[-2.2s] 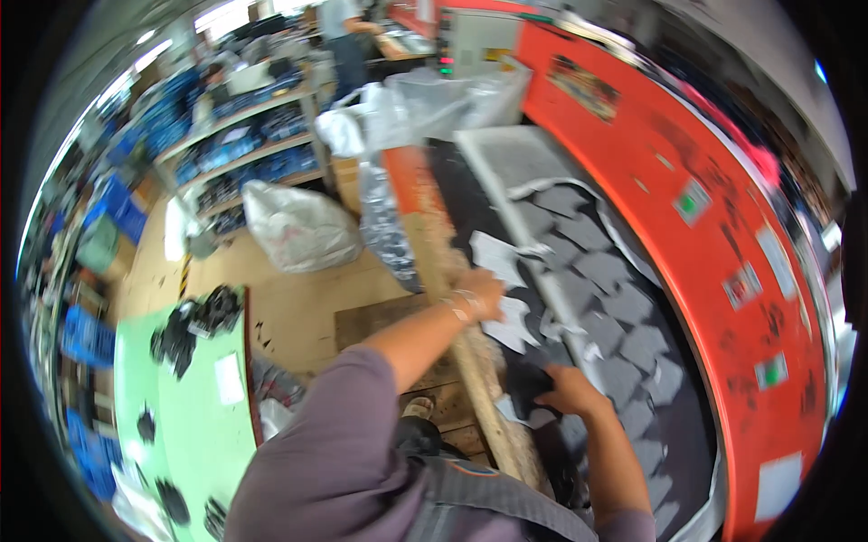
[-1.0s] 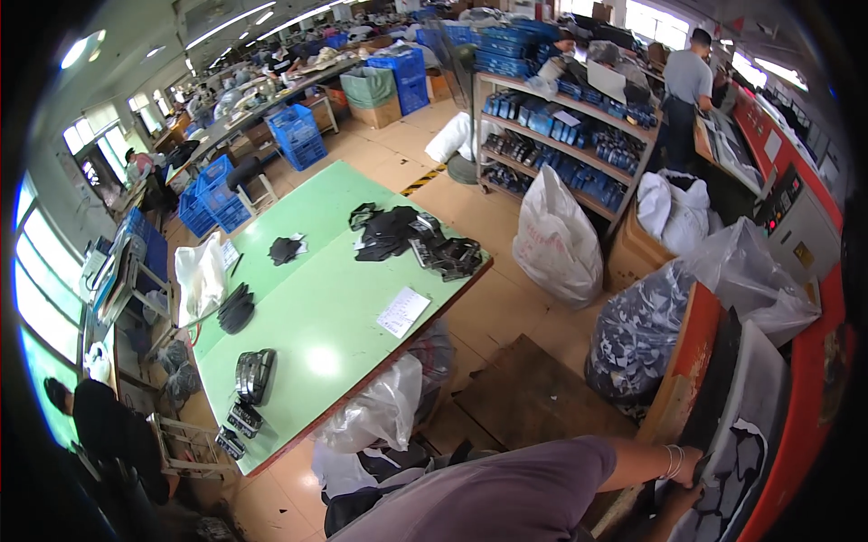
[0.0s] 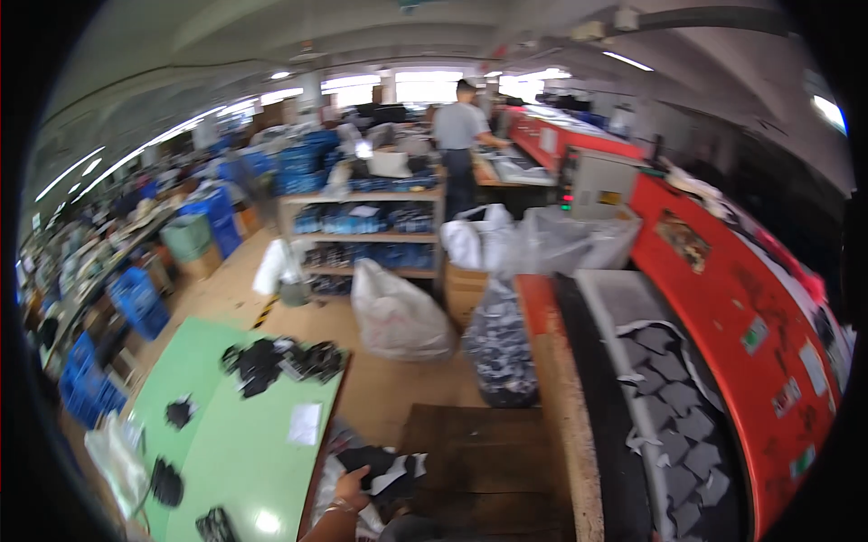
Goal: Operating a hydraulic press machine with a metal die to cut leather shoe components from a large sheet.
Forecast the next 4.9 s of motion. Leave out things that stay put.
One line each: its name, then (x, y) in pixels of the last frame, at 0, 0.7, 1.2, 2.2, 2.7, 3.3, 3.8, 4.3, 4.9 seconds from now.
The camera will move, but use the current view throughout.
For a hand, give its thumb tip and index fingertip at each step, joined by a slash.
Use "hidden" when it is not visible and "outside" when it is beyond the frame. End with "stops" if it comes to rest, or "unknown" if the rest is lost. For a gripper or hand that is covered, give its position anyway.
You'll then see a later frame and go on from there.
bunch of cut leather pieces: (384, 472) (341, 431) (344, 441) (350, 463) (301, 442) (215, 373) stops
dark metal cutting die: hidden (596, 461) (600, 397) (453, 367) hidden hidden (422, 388) (342, 366) (350, 348)
left hand: (363, 478)/(362, 465) (311, 407)/(325, 404) (301, 419)/(308, 438) (320, 404)/(322, 401) (237, 396)/(237, 390) (186, 390)/(197, 400) (286, 470)/(300, 467) (294, 467)/(304, 463) (416, 472)/(437, 474)
right hand: outside/(653, 531) (565, 458)/(607, 444) (553, 400)/(596, 372) (435, 348)/(434, 341) (430, 373)/(421, 363) (449, 409)/(444, 401) (390, 390)/(387, 371) (334, 352)/(306, 344) (345, 336)/(310, 327)

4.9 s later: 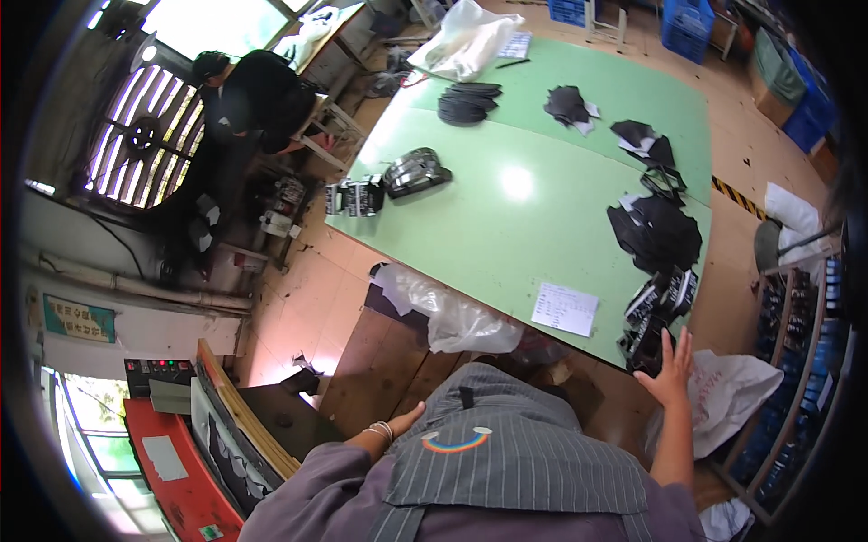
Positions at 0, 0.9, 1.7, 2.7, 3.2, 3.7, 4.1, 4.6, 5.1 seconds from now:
metal cutting die with crossbars: (336, 198) (336, 198) (336, 198) (329, 360) (243, 442) (264, 459) (273, 452) (273, 506) (285, 508)
left hand: (431, 406)/(435, 412) (136, 325)/(131, 327) (308, 181)/(304, 180) (315, 333)/(329, 343) (252, 450)/(244, 453) (279, 460)/(289, 461) (269, 493)/(272, 492) (289, 500)/(292, 507) (298, 520)/(296, 529)
right hand: (641, 377)/(667, 330) (409, 378)/(422, 389) (369, 374)/(375, 386) (264, 399)/(292, 428) (234, 427)/(243, 437) (257, 449)/(256, 451) (265, 450)/(265, 449) (273, 516)/(278, 519) (285, 495)/(273, 506)

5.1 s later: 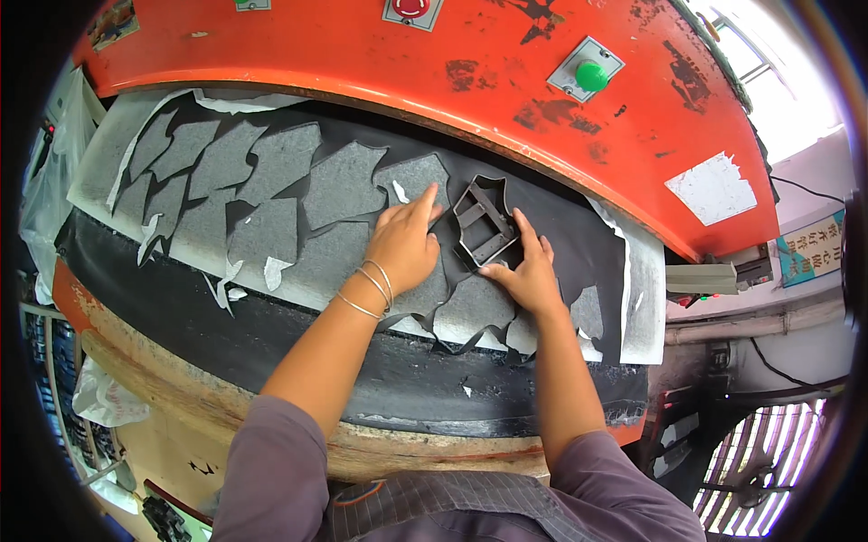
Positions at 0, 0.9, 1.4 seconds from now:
right hand: (476, 282)/(515, 213) (484, 270)/(534, 222) (484, 265)/(519, 222)

